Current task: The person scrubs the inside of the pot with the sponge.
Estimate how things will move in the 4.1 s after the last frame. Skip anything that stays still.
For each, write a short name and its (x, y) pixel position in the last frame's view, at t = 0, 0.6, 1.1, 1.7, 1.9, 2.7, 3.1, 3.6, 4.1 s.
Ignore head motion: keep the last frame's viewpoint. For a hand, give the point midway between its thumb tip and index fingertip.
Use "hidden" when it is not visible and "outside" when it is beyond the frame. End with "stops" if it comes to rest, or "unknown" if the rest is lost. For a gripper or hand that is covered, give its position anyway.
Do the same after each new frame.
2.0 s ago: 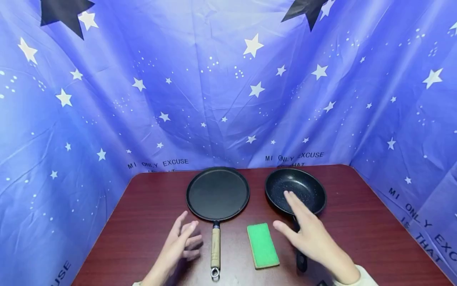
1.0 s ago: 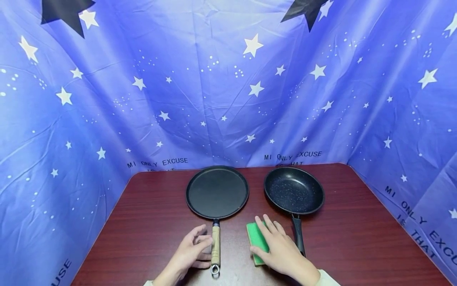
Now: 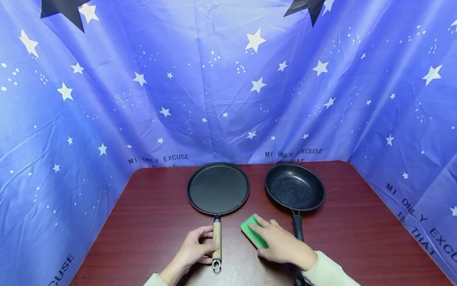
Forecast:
green and yellow sponge: (257, 234) (240, 189) (241, 189) (242, 191) (243, 192) (243, 197) (240, 204) (230, 211) (217, 214)
right hand: (256, 237) (241, 193) (242, 195) (243, 199) (244, 200) (246, 206) (243, 211) (231, 217) (217, 219)

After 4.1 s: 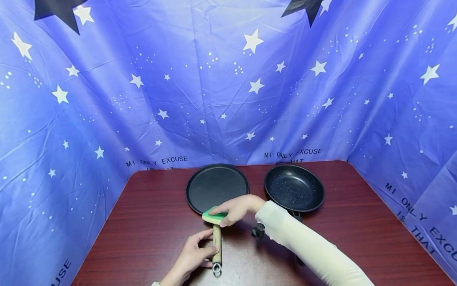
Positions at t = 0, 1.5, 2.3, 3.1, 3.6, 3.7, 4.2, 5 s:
green and yellow sponge: (216, 216) (197, 206) (192, 197) (193, 187) (194, 183) (195, 182) (200, 175) (214, 170)
right hand: (216, 221) (195, 211) (189, 202) (191, 192) (193, 189) (195, 188) (201, 183) (212, 179)

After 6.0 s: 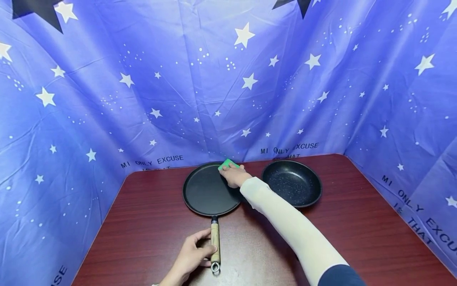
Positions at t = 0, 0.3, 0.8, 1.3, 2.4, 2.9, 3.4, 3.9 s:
green and yellow sponge: (228, 168) (232, 170) (236, 173) (239, 179) (229, 203) (220, 208) (207, 207) (199, 202)
right hand: (227, 176) (230, 178) (235, 181) (237, 188) (231, 213) (226, 224) (209, 220) (198, 210)

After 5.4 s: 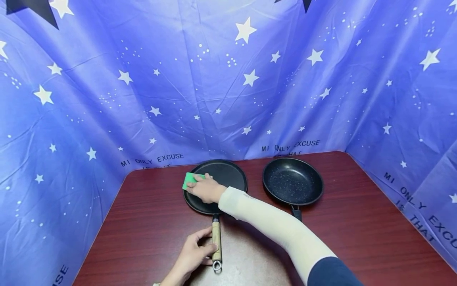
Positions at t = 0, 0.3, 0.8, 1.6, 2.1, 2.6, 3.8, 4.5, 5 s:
green and yellow sponge: (193, 183) (195, 177) (199, 172) (210, 165) (223, 163) (234, 169) (244, 197) (227, 208) (214, 211)
right hand: (195, 193) (197, 189) (198, 182) (210, 173) (222, 171) (235, 178) (243, 199) (225, 211) (212, 214)

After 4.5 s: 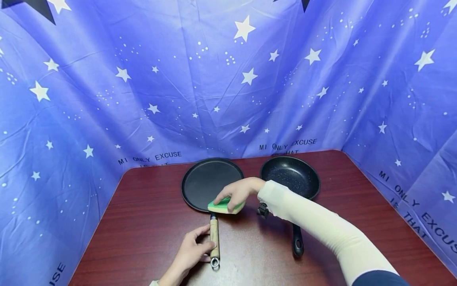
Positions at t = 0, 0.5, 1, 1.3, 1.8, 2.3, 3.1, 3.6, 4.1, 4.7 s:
green and yellow sponge: (225, 206) (212, 209) (202, 207) (198, 200) (196, 191) (198, 182) (218, 169) (226, 170) (229, 177) (225, 191)
right hand: (224, 209) (211, 212) (201, 211) (198, 206) (197, 198) (198, 188) (217, 175) (225, 176) (227, 184) (224, 201)

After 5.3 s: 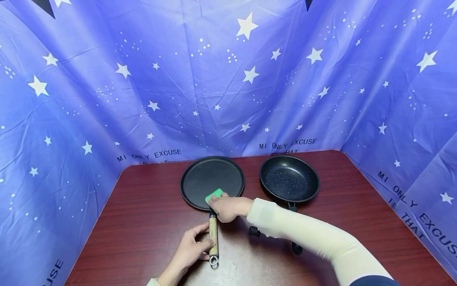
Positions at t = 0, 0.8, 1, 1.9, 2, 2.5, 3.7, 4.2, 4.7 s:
green and yellow sponge: (216, 199) (204, 195) (203, 193) (201, 183) (203, 180) (215, 176) (224, 187) (217, 193) (214, 195)
right hand: (215, 209) (204, 205) (203, 202) (202, 192) (204, 188) (216, 182) (223, 196) (217, 211) (216, 208)

